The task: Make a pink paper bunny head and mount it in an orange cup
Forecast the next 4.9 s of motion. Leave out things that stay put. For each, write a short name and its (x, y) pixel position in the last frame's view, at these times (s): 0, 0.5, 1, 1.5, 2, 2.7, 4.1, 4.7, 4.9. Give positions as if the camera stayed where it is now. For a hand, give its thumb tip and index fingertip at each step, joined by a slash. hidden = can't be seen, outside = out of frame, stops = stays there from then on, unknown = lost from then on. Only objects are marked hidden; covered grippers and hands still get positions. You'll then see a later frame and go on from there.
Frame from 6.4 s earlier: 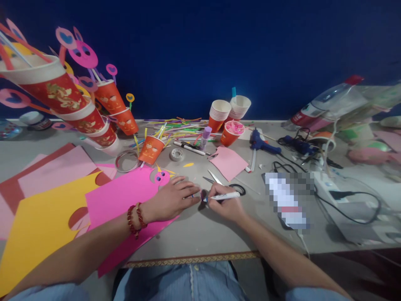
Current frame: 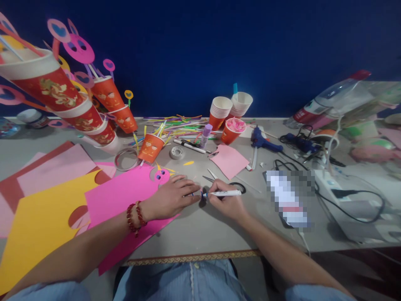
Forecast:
white marker with blue band: (224, 193) (224, 194) (236, 191) (223, 198) (208, 198) (212, 209) (195, 156) stops
left hand: (189, 202)/(201, 199) (189, 202)/(201, 199) (189, 196)/(199, 196) (186, 197)/(191, 193) (180, 205)/(191, 196) (192, 199)/(191, 181) (182, 177)/(187, 177) (158, 201)/(167, 199) (145, 190)/(153, 188)
right hand: (210, 194)/(213, 197) (212, 196)/(214, 200) (219, 185)/(221, 188) (211, 197)/(208, 198) (192, 200)/(192, 205) (191, 199)/(197, 207) (216, 197)/(213, 200) (209, 192)/(203, 192) (209, 191)/(205, 193)

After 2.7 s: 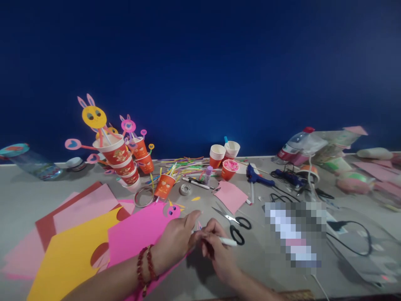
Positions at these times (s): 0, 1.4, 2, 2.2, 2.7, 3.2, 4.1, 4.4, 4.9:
white marker with blue band: (219, 240) (202, 192) stops
round pink paper bunny head: (174, 212) (174, 212) (174, 212) (174, 212) (174, 211) (177, 212) (201, 239) (199, 233) (196, 223)
left hand: (203, 230)/(200, 214) (192, 211)/(196, 211) (173, 234)/(180, 233) (162, 223)/(168, 222) (177, 216)/(172, 208) (177, 215)/(177, 209) (203, 245)/(205, 218) (198, 229)/(200, 211) (192, 225)/(203, 219)
right hand: (202, 229)/(207, 237) (222, 230)/(220, 233) (216, 225)/(211, 226) (216, 224)/(212, 226) (217, 224)/(214, 225) (215, 225)/(213, 227) (203, 235)/(198, 240) (204, 230)/(209, 234) (211, 209)/(210, 207)

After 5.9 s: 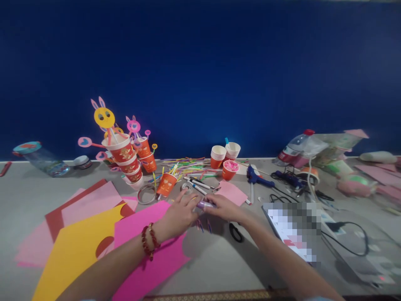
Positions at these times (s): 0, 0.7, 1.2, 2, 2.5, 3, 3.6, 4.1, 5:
round pink paper bunny head: hidden hidden hidden (189, 211) (190, 214) (193, 218) (195, 219) (196, 217) (196, 222)
purple glue stick: (208, 204) (218, 199) (218, 186) (222, 204) (214, 221) (206, 227) (207, 224) (205, 225) (209, 218)
purple glue stick cap: hidden (202, 201) (205, 188) (207, 178) stops
left hand: (196, 217)/(196, 218) (201, 214)/(205, 216) (198, 209)/(203, 211) (191, 208)/(194, 212) (192, 213)/(195, 215) (193, 219)/(201, 217) (193, 221)/(202, 217) stops
right hand: (204, 208)/(203, 207) (208, 201)/(214, 199) (210, 188)/(213, 184) (219, 206)/(216, 196) (209, 220)/(209, 215) (201, 227)/(199, 220) (201, 222)/(200, 218) (200, 221)/(199, 218) (202, 218)/(201, 217)

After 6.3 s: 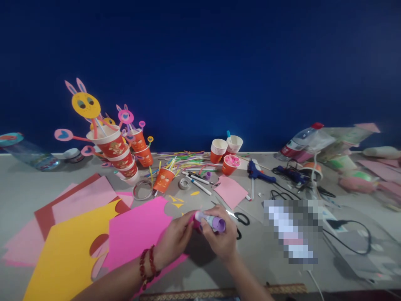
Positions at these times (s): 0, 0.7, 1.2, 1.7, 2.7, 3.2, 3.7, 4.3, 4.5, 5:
purple glue stick: (211, 222) (217, 221) (214, 221) (214, 220) (206, 225) (207, 224) (218, 218) (213, 221) (212, 221) (236, 209)
right hand: (205, 217)/(205, 217) (211, 216)/(212, 216) (209, 218)/(209, 218) (207, 216)/(207, 217) (202, 220)/(201, 221) (203, 219)/(203, 218) (210, 214)/(210, 215) (207, 218)/(207, 218) (207, 217)/(208, 218) (229, 204)/(231, 203)

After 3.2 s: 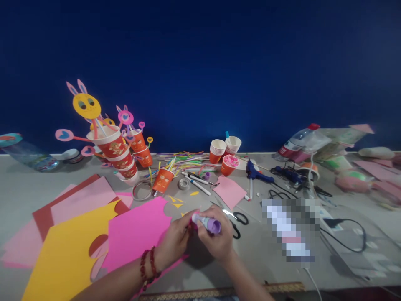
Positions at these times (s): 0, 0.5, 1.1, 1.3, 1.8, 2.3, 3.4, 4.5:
round pink paper bunny head: (194, 219) (194, 219) (195, 221) (194, 221) (192, 214) (192, 211) (192, 213) (188, 209)
purple glue stick: (207, 223) (218, 217) (212, 220) (212, 220) (235, 209) (227, 173) (212, 169) (212, 175)
left hand: (193, 224)/(202, 211) (193, 221)/(200, 210) (194, 223)/(200, 211) (194, 223)/(201, 211) (191, 216)/(195, 209) (193, 209)/(192, 212) (193, 211)/(193, 214) (190, 208)/(189, 210)
right hand: (202, 218)/(202, 217) (210, 213)/(210, 214) (207, 217)/(206, 217) (207, 216)/(207, 217) (228, 203)/(230, 202) (220, 170)/(224, 173) (209, 169)/(211, 168) (210, 178)/(211, 174)

